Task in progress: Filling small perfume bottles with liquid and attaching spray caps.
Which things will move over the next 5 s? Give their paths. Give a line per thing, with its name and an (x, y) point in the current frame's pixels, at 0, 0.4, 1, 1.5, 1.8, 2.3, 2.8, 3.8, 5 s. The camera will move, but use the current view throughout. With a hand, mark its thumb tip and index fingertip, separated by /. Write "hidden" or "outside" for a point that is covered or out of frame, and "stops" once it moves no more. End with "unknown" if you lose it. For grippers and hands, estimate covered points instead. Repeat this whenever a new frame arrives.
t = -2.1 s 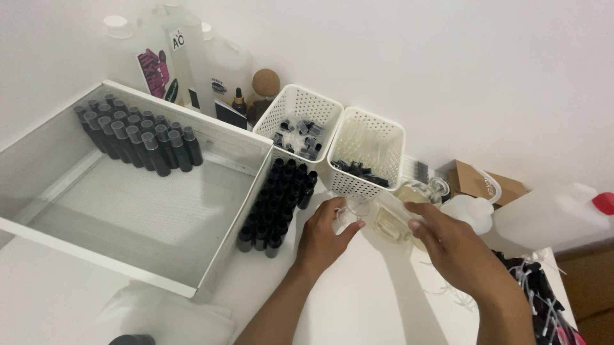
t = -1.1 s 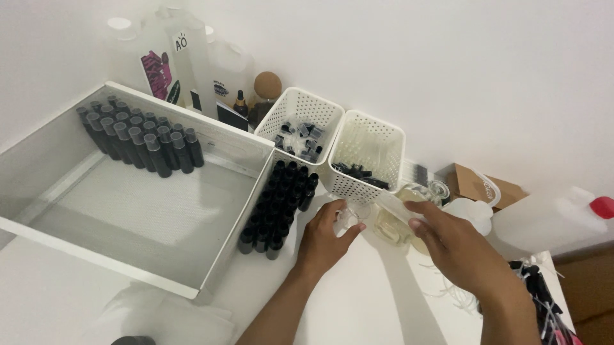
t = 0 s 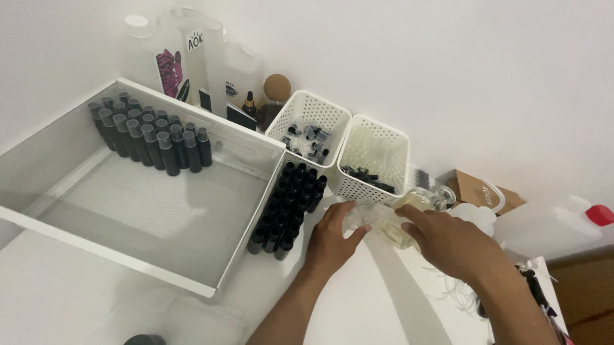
clear plastic graduated cylinder: (391, 217) (392, 204) stops
small glass beaker: (357, 218) (355, 214) (354, 213) (361, 217) (380, 225) (421, 220) (430, 217) (440, 158) (408, 151)
small black perfume bottle: (284, 248) (284, 248) (284, 248) (284, 248) (284, 248) (286, 246) (312, 249) (354, 164) (372, 166)
left hand: (367, 228)/(355, 205) (365, 223)/(349, 203) (364, 224)/(348, 203) (376, 230)/(359, 207) (381, 240)/(373, 214) (289, 245)/(287, 230) (314, 258)/(313, 232) (364, 163)/(356, 153) (376, 170)/(379, 150)
right hand: (409, 226)/(400, 214) (401, 223)/(395, 194) (383, 205)/(405, 191) (378, 229)/(401, 200) (377, 238)/(387, 211) (419, 230)/(427, 202) (430, 227)/(433, 200) (444, 169)/(452, 139) (416, 156)/(409, 124)

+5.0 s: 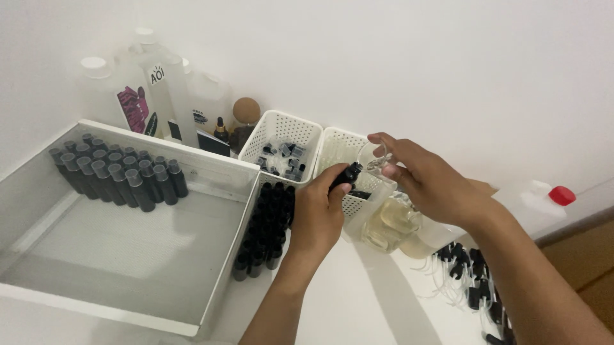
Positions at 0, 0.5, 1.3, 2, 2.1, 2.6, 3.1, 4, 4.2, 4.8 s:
small black perfume bottle: (344, 178) (343, 177) (343, 176) (343, 175) (344, 175) (346, 177) (347, 177) (344, 177) (344, 177) (331, 168)
left hand: (348, 182)/(349, 162) (344, 180)/(348, 161) (343, 178)/(347, 160) (344, 179)/(347, 160) (344, 178)/(348, 161) (346, 180)/(350, 161) (348, 182)/(351, 164) (345, 182)/(347, 163) (344, 181)/(346, 163) (331, 176)/(332, 160)
right hand: (383, 166)/(373, 135) (380, 164)/(368, 134) (378, 161)/(361, 132) (376, 158)/(357, 128) (376, 158)/(358, 128) (381, 160)/(362, 132) (382, 160)/(362, 132) (378, 159)/(353, 133) (376, 161)/(351, 135) (386, 170)/(374, 125)

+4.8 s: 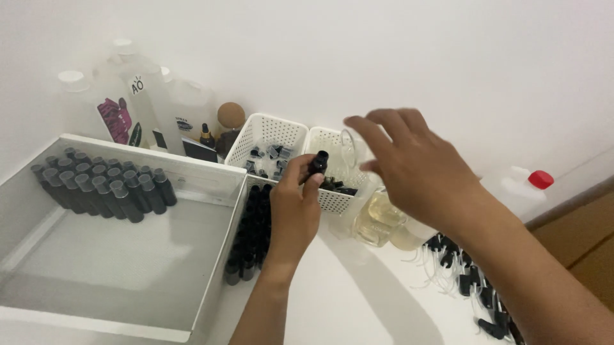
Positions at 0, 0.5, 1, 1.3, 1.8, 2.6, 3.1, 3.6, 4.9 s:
small glass beaker: (357, 149) (396, 284) (400, 281) stops
small black perfume bottle: (316, 168) (318, 170) (327, 174) (329, 175) (336, 180) (350, 186) (341, 185) (331, 186) (339, 202)
black spray pump with dip tube: hidden hidden hidden (458, 250) (515, 197) (397, 174) (366, 167) (351, 171) (350, 163)
left hand: (316, 175)/(316, 160) (321, 177)/(317, 161) (331, 182)/(324, 164) (333, 182)/(326, 164) (340, 187)/(337, 169) (356, 189)/(358, 172) (351, 187)/(350, 162) (334, 170)/(342, 176) (340, 181)/(356, 194)
right hand: (367, 166)/(353, 123) (393, 303)/(395, 274) (448, 255)/(450, 258) (445, 252)/(458, 254) (513, 204)/(526, 189) (399, 183)/(404, 167) (354, 166)/(365, 169) (344, 175)/(341, 167) (349, 159)/(323, 164)

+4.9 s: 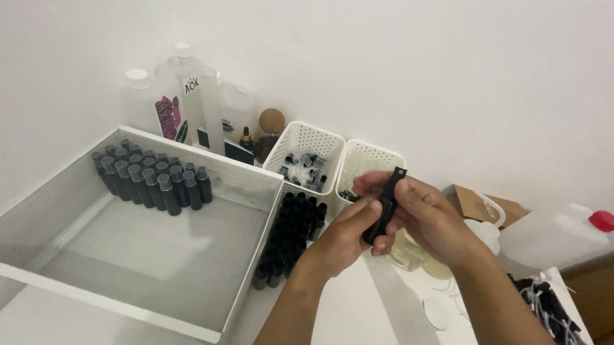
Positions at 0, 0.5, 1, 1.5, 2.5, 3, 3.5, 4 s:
small black perfume bottle: (378, 221) (366, 197) (377, 193) (426, 205) (422, 206) (407, 203) (394, 204) (299, 173)
black spray pump with dip tube: (394, 182) (376, 172) (381, 166) (431, 165) (427, 168) (408, 168) (393, 176) (297, 155)
small clear plastic cap: hidden hidden hidden hidden hidden (392, 149) (394, 168) (298, 148)
left hand: (381, 200)/(396, 215) (372, 194)/(366, 178) (386, 193)/(387, 178) (315, 156)/(315, 151) (292, 155)/(293, 150) (393, 141)/(394, 141) (397, 152)/(428, 189) (297, 131)/(307, 141)
right hand: (395, 179)/(365, 181) (368, 171)/(358, 171) (396, 202)/(389, 167) (446, 208)/(433, 203) (440, 213)/(424, 204) (420, 214)/(419, 194) (405, 220)/(415, 215) (451, 210)/(446, 210)

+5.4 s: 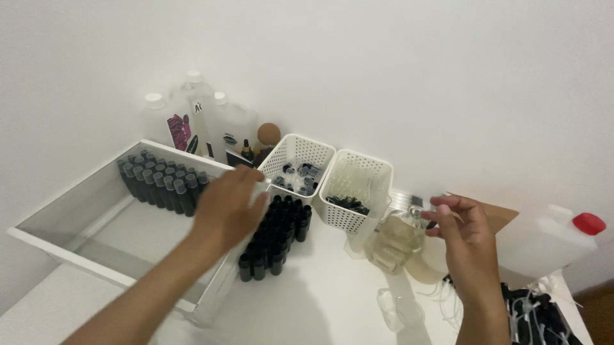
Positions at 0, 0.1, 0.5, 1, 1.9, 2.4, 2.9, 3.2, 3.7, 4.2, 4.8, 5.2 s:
clear plastic graduated cylinder: (369, 224) (369, 224) (373, 222) (359, 236) (367, 233) stops
large glass bottle of yellowish perfume: (396, 241) (396, 241) (398, 237) (394, 242) (402, 247) (413, 247) (409, 252) (408, 250) (416, 250) (420, 249) stops
left hand: (264, 192)/(264, 183) (318, 214)/(320, 212) (362, 251)/(357, 239) (352, 263)/(348, 250) stops
right hand: (443, 206)/(442, 201) (437, 213)/(440, 203) (389, 247)/(412, 210) (384, 253)/(417, 219) (408, 248)/(448, 221) (408, 248)/(426, 207) (398, 255)/(404, 213) (395, 255)/(398, 214) (400, 251)/(398, 210) (403, 249)/(398, 205) stops

